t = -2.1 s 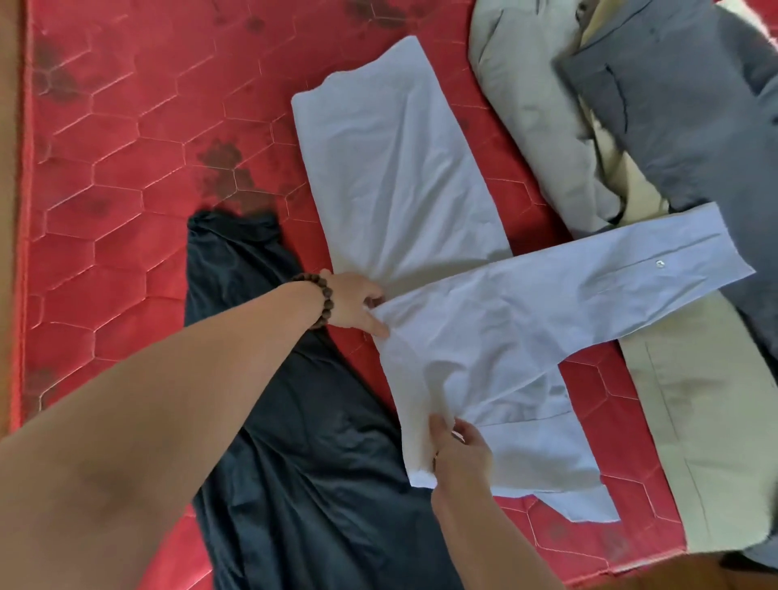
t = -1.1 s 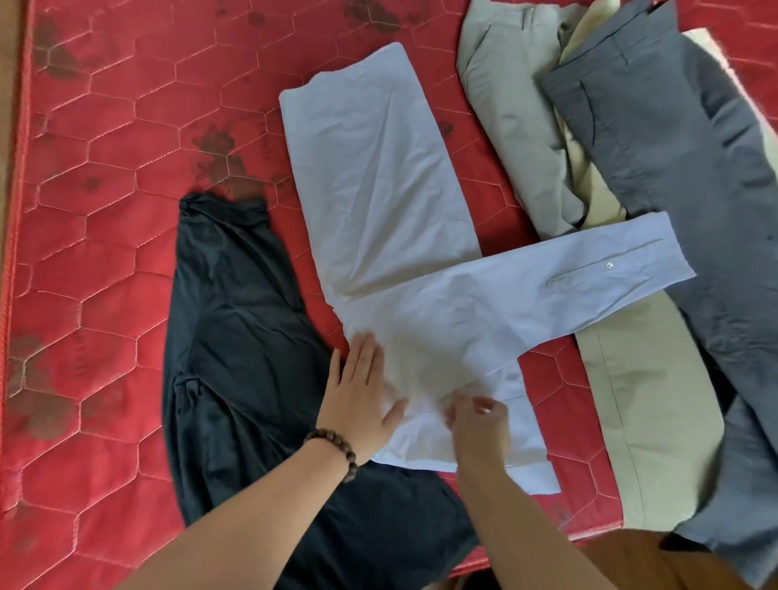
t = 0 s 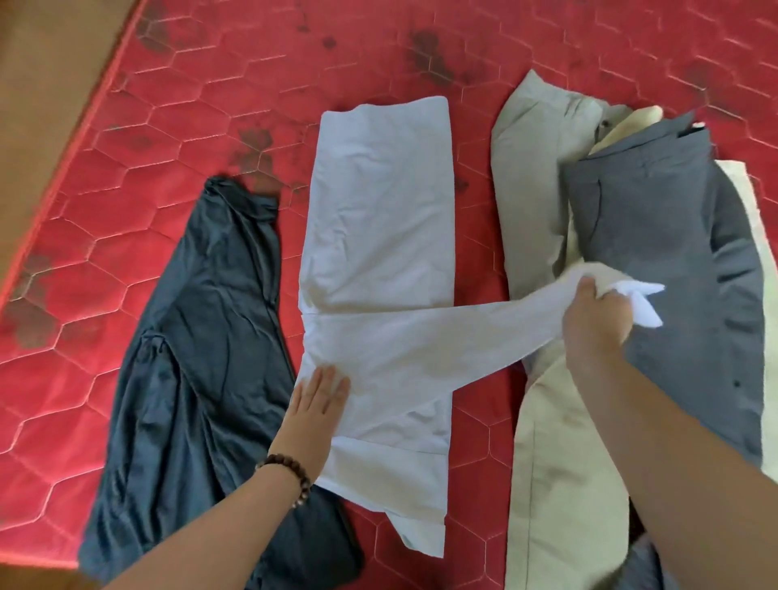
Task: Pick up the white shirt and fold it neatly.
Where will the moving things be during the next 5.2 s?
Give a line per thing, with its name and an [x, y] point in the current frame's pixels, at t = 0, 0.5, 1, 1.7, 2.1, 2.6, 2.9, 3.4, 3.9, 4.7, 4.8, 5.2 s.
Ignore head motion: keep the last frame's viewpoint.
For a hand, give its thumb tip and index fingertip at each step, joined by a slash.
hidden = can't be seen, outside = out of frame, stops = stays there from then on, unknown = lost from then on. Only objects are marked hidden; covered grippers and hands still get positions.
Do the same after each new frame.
white button-up shirt: [379, 322] [379, 324] [378, 313] [375, 313] [375, 316] [378, 309] [382, 299] [381, 282] [381, 300] [376, 323] [374, 323] [369, 328]
left hand: [303, 420]/[342, 371] [321, 333]/[329, 304] [322, 307]/[302, 323] [331, 408]/[317, 366] [334, 440]/[316, 394] [353, 368]/[367, 343] [437, 314]/[440, 283] [448, 322]/[445, 284] [368, 198]/[414, 239] [308, 371]/[296, 368] [299, 373]/[292, 372] [258, 384]/[258, 386]
right hand: [595, 276]/[594, 292] [515, 255]/[512, 251] [522, 233]/[531, 232] [330, 381]/[320, 347] [308, 353]/[291, 328] [408, 325]/[403, 299] [514, 246]/[525, 210] [550, 209]/[568, 215] [431, 240]/[423, 189] [367, 377]/[379, 334] [336, 392]/[340, 347] [272, 437]/[268, 370]

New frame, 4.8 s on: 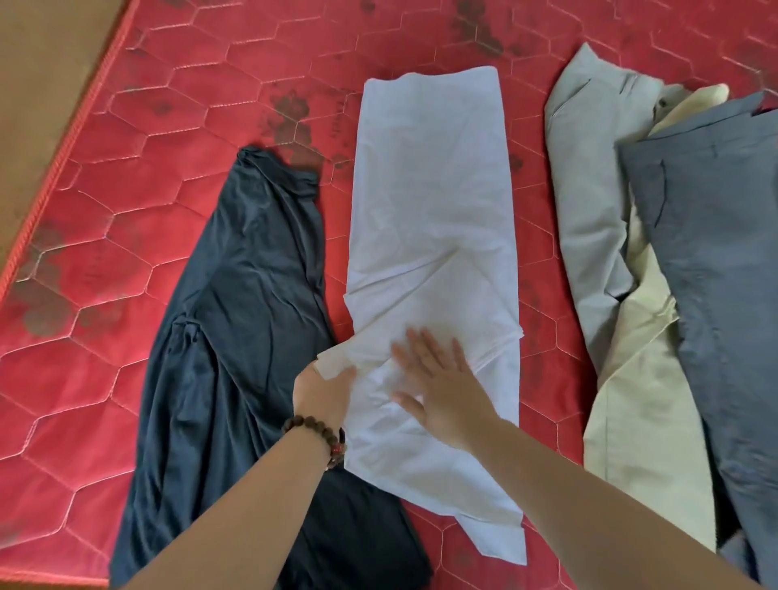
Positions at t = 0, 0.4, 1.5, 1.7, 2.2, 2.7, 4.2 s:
white button-up shirt: [434, 310] [434, 316] [434, 301] [434, 298] [431, 302] [434, 302] [452, 302]
left hand: [350, 365]/[343, 364] [310, 377]/[308, 380] [412, 341]/[419, 309] [391, 325]/[398, 301] [398, 383]/[403, 330] [328, 365]/[374, 343] [389, 320]/[387, 329]
right hand: [395, 387]/[396, 337] [329, 436]/[326, 361] [477, 315]/[487, 292] [463, 323]/[465, 311] [430, 372]/[423, 332] [538, 372]/[480, 337] [509, 339]/[497, 356]

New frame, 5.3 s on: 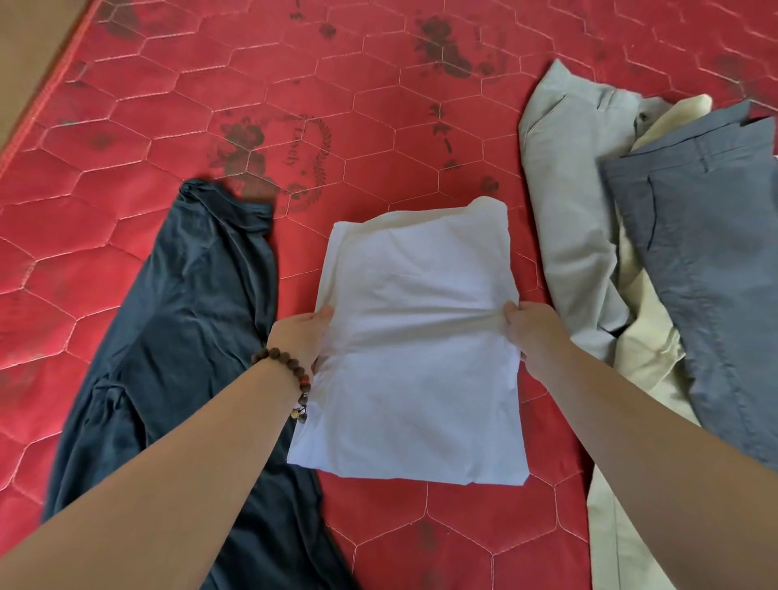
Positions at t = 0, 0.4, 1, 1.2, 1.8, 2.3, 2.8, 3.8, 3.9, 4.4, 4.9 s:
white button-up shirt: [416, 347] [416, 344] [413, 336] [419, 343] [419, 346] [421, 335] [416, 337] [415, 334] [414, 333] [418, 361] [424, 303]
left hand: [334, 303]/[332, 327] [329, 282]/[335, 300] [391, 378]/[377, 329] [386, 352]/[373, 310] [389, 281]/[370, 239] [399, 279]/[398, 245] [422, 283]/[405, 235] [348, 458]/[364, 393] [321, 440]/[365, 392] [319, 467]/[347, 439] [328, 256]/[315, 282]
right hand: [512, 312]/[504, 317] [503, 272]/[499, 287] [463, 378]/[480, 340] [491, 372]/[507, 337] [481, 271]/[498, 245] [483, 198]/[492, 198] [429, 276]/[431, 245] [466, 483]/[462, 419] [478, 476]/[466, 420] [539, 486]/[518, 471] [507, 258]/[508, 260]

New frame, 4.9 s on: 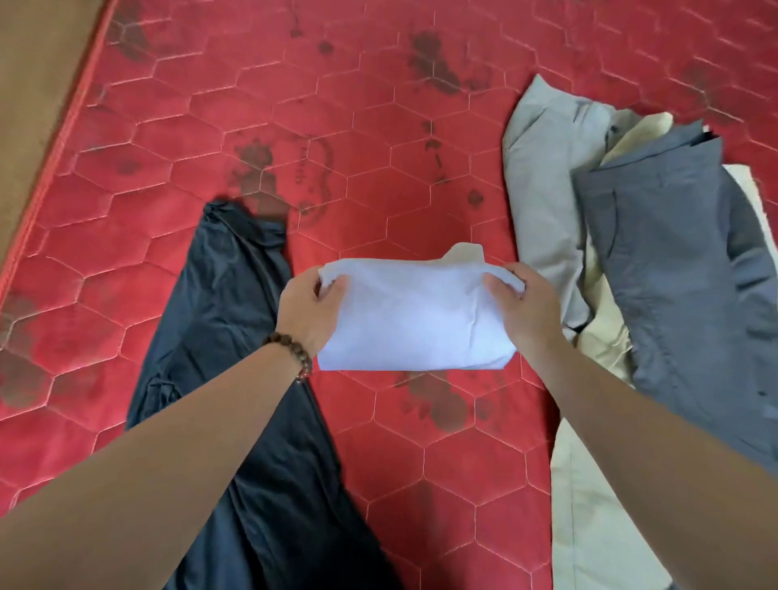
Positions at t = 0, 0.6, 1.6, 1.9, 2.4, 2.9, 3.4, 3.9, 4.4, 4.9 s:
white button-up shirt: [419, 314] [416, 300] [405, 307] [413, 305] [415, 297] [433, 280] [419, 294] [408, 289] [412, 300] [275, 337]
left hand: [340, 277]/[330, 299] [341, 277]/[344, 249] [375, 309]/[365, 275] [378, 300]/[366, 268] [486, 275]/[472, 248] [364, 281]/[366, 278] [409, 302]/[398, 268] [383, 299]/[363, 269] [370, 306]/[354, 277] [212, 341]/[177, 287]
right hand: [487, 275]/[487, 277] [476, 249]/[490, 249] [437, 293]/[448, 262] [447, 292]/[477, 252] [456, 294]/[452, 279] [402, 310]/[395, 275] [419, 301]/[413, 275] [441, 271]/[442, 237] [453, 281]/[463, 248] [348, 312]/[337, 282]

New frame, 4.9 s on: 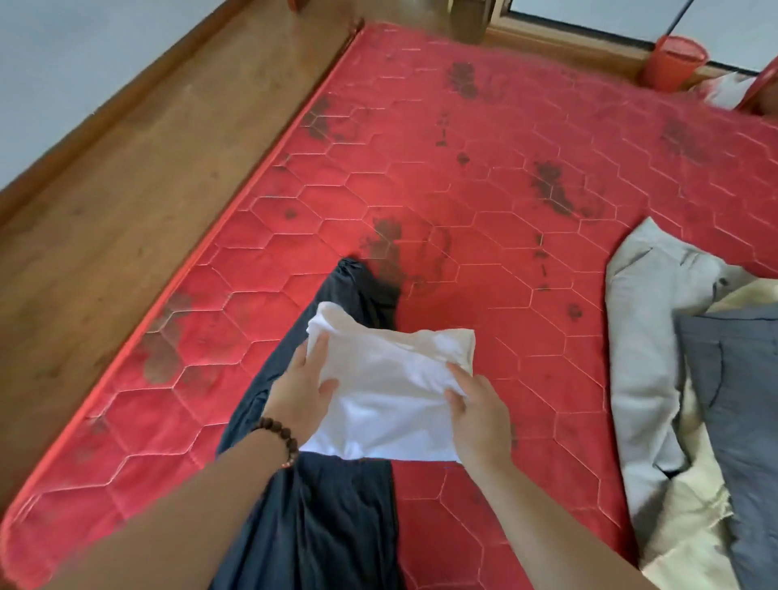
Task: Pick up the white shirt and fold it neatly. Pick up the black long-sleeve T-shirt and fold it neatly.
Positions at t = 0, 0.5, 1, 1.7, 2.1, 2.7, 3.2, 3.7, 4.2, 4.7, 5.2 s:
white button-up shirt: [389, 392] [205, 318] [213, 321] [208, 320] [208, 320] [208, 320] hidden hidden hidden hidden hidden
black long-sleeve T-shirt: [322, 499] [322, 499] [322, 499] [323, 420] [301, 427] outside hidden hidden hidden hidden hidden
left hand: [331, 378]/[320, 325] [155, 307]/[134, 261] [216, 321]/[217, 281] [267, 326]/[282, 290] [349, 302]/[345, 270] outside unknown
right hand: [452, 388]/[448, 358] [270, 339]/[296, 310] [220, 336]/[233, 307] [352, 306]/[383, 302] [361, 338]/[352, 319] outside unknown

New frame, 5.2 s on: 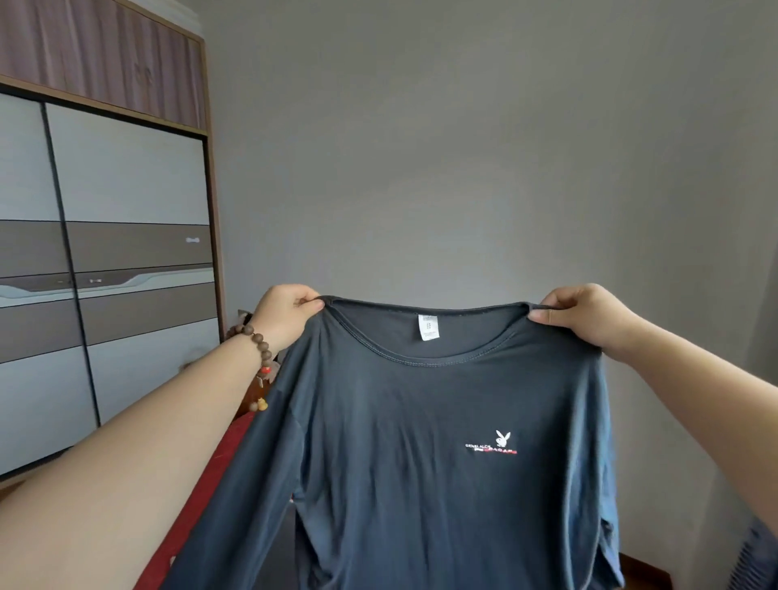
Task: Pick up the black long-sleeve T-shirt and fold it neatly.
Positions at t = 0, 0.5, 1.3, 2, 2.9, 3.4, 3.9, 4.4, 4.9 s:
black long-sleeve T-shirt: [438, 474] [448, 503] [430, 523] [425, 512] [401, 497] [391, 491] [401, 498] [413, 496] [405, 509]
left hand: [320, 306]/[323, 311] [323, 326]/[306, 343] [345, 354]/[337, 369] [446, 336]/[443, 354] [398, 337]/[402, 336] [392, 323]/[392, 322] [412, 336]/[415, 334] [378, 379]/[372, 358] [423, 374]/[403, 376]
right hand: [525, 317]/[538, 322] [541, 329]/[537, 333] [513, 350]/[520, 363] [446, 339]/[430, 351] [438, 387]/[464, 384] [455, 363]/[486, 366] [402, 340]/[415, 347] [431, 313]/[426, 319] [398, 307]/[418, 316]

